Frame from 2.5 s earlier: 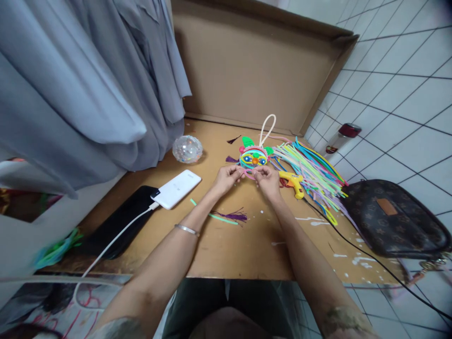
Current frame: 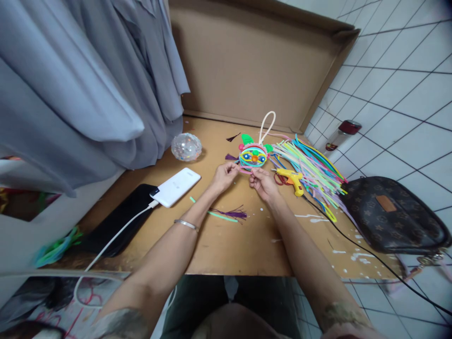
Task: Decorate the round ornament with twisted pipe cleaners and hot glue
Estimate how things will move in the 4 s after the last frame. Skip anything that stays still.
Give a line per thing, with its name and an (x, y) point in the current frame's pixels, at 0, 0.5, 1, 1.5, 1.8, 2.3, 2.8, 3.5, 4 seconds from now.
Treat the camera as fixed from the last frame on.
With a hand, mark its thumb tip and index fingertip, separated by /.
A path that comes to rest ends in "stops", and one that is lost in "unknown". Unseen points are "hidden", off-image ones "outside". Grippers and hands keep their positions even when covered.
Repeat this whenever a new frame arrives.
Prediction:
left hand: (242, 168)/(236, 173) (242, 166)/(239, 172) (245, 171)/(247, 172) (248, 171)/(247, 172) (252, 171)/(247, 173) (251, 172)/(247, 173) (246, 174)/(245, 177) (254, 171)/(249, 176) (253, 170)/(250, 172)

